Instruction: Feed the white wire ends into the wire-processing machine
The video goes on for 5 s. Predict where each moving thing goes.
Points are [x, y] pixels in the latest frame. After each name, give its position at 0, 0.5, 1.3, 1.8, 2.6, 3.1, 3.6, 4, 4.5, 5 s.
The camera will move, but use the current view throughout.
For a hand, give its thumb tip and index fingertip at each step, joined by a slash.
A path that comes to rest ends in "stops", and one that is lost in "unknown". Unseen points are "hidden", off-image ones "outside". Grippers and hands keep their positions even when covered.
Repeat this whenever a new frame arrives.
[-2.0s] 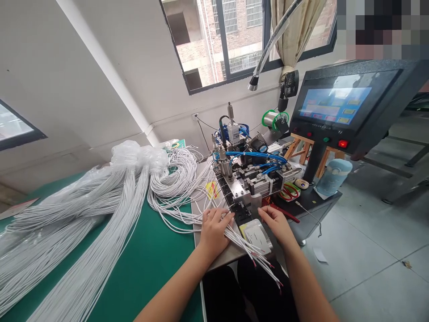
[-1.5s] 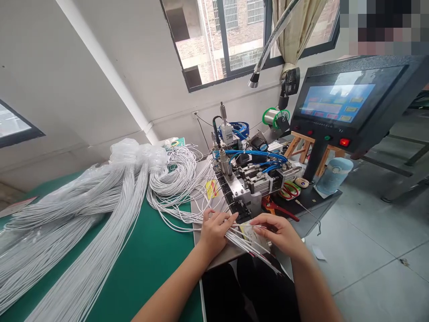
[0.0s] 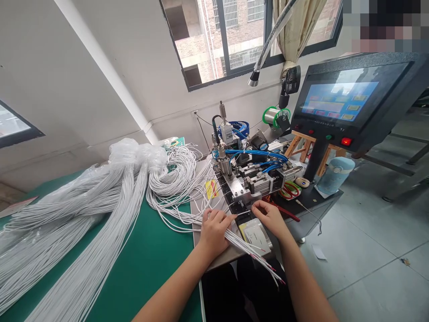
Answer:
white wire: [243, 213] [243, 213] [233, 205] hidden hidden hidden hidden hidden hidden hidden
white wire: hidden hidden hidden [247, 229] [249, 222] [244, 214] [243, 213] [242, 214] [236, 208] hidden
right hand: [253, 208]/[252, 212] [252, 209]/[255, 215] [259, 208]/[262, 217] [256, 239]/[251, 230] [264, 213]/[260, 216] [255, 210]/[254, 213] [252, 209]/[255, 214] [251, 210]/[255, 216] [262, 216]/[265, 226] [260, 225]/[258, 229]

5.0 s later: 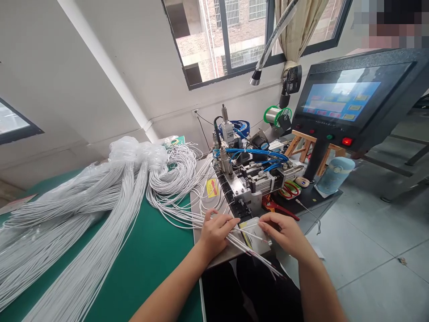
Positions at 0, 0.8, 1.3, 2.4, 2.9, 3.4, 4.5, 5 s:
white wire: [249, 224] [246, 214] [243, 212] [235, 204] hidden hidden hidden hidden
white wire: hidden hidden hidden [250, 238] [247, 218] [245, 217] [242, 212] [237, 206]
left hand: [230, 225]/[239, 221] [225, 223]/[238, 217] [227, 223]/[237, 216] [229, 218]/[235, 211] [233, 221]/[235, 223] [229, 219]/[232, 223] [227, 220]/[235, 217] [227, 219]/[234, 209]
right hand: [260, 223]/[259, 228] [254, 208]/[253, 213] [251, 208]/[257, 215] [262, 250]/[266, 255] [259, 213]/[257, 217] [257, 211]/[253, 214] [251, 207]/[255, 215] [267, 226]/[269, 236]

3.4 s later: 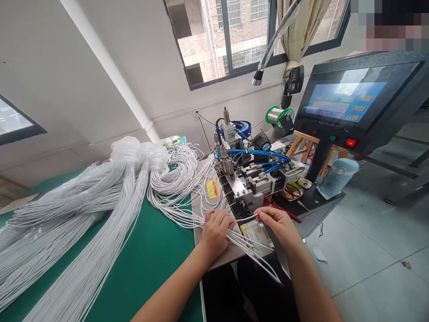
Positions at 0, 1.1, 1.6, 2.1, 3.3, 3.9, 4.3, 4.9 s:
white wire: [246, 218] [243, 214] [238, 207] hidden hidden hidden hidden hidden
white wire: hidden hidden hidden [255, 233] [246, 214] [244, 213] [244, 214] [237, 204]
left hand: [230, 221]/[233, 224] [228, 222]/[236, 218] [228, 220]/[235, 210] [235, 227]/[243, 222] [225, 224]/[236, 217] [226, 224]/[235, 218] [227, 223]/[235, 219] [228, 219]/[231, 210]
right hand: [259, 213]/[254, 216] [252, 209]/[257, 217] [269, 229]/[271, 238] [272, 240]/[275, 248] [256, 212]/[256, 214] [252, 208]/[257, 216] [252, 209]/[256, 215] [265, 217]/[266, 226]

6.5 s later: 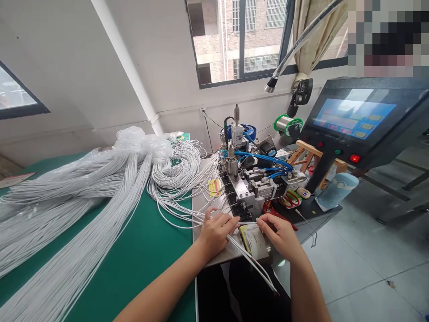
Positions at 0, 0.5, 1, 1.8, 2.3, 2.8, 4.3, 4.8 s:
bunch of white wires: [237, 246] [237, 240] [237, 239] [241, 238] [242, 236] [229, 248] hidden hidden
white wire: [247, 224] [244, 215] [243, 218] [244, 214] [241, 217] stops
left hand: [235, 224]/[239, 219] [227, 218]/[234, 217] [230, 221]/[236, 222] [230, 220]/[238, 214] [230, 227]/[232, 223] [225, 225]/[233, 220] [198, 163]/[197, 162] [202, 173]/[203, 168]
right hand: [258, 221]/[258, 228] [257, 213]/[258, 217] [252, 209]/[254, 215] [251, 211]/[258, 216] [260, 213]/[265, 212] [229, 245]/[220, 242] unknown

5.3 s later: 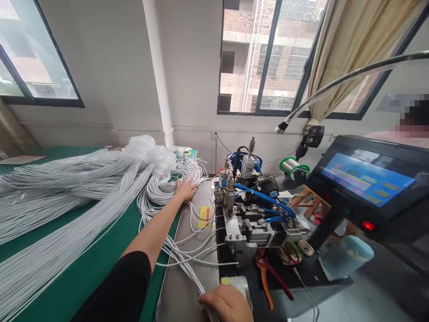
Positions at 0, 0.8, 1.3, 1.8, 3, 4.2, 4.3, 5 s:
bunch of white wires: hidden [211, 297] [211, 297] [217, 301] [221, 300] [217, 300] [218, 298] [219, 297]
white wire: hidden hidden [223, 268] [228, 266] [234, 261] [223, 245] [223, 245] hidden
white wire: hidden hidden hidden hidden hidden hidden [225, 289] [233, 264]
left hand: [196, 188]/[199, 185] [213, 269]/[225, 262] [214, 269]/[222, 257] [215, 268]/[219, 270] [211, 272]/[228, 260] [213, 265]/[223, 252] [213, 266]/[224, 257] [211, 268]/[225, 265]

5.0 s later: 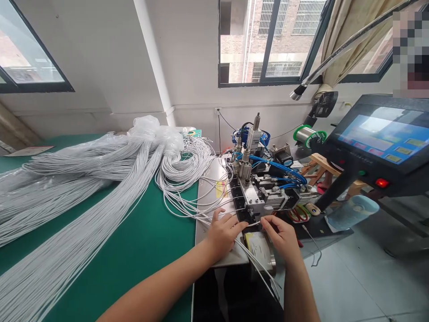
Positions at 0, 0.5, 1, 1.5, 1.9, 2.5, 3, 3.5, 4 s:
bunch of white wires: [244, 248] [244, 250] [243, 250] [241, 246] [241, 245] [244, 241] [248, 237] [247, 244] [246, 241]
left hand: [234, 228]/[246, 225] [234, 230]/[248, 223] [235, 230]/[245, 224] [235, 228]/[243, 223] [236, 226]/[243, 218] [241, 235]/[249, 228] [242, 236]/[249, 232] [239, 238]/[249, 235] [233, 234]/[249, 228]
right hand: [262, 220]/[261, 227] [260, 220]/[265, 228] [260, 221]/[263, 229] [271, 228]/[271, 237] [259, 254]/[251, 237] [253, 251]/[248, 246] [263, 239]/[259, 239] [273, 231]/[267, 228] [267, 225]/[265, 227]

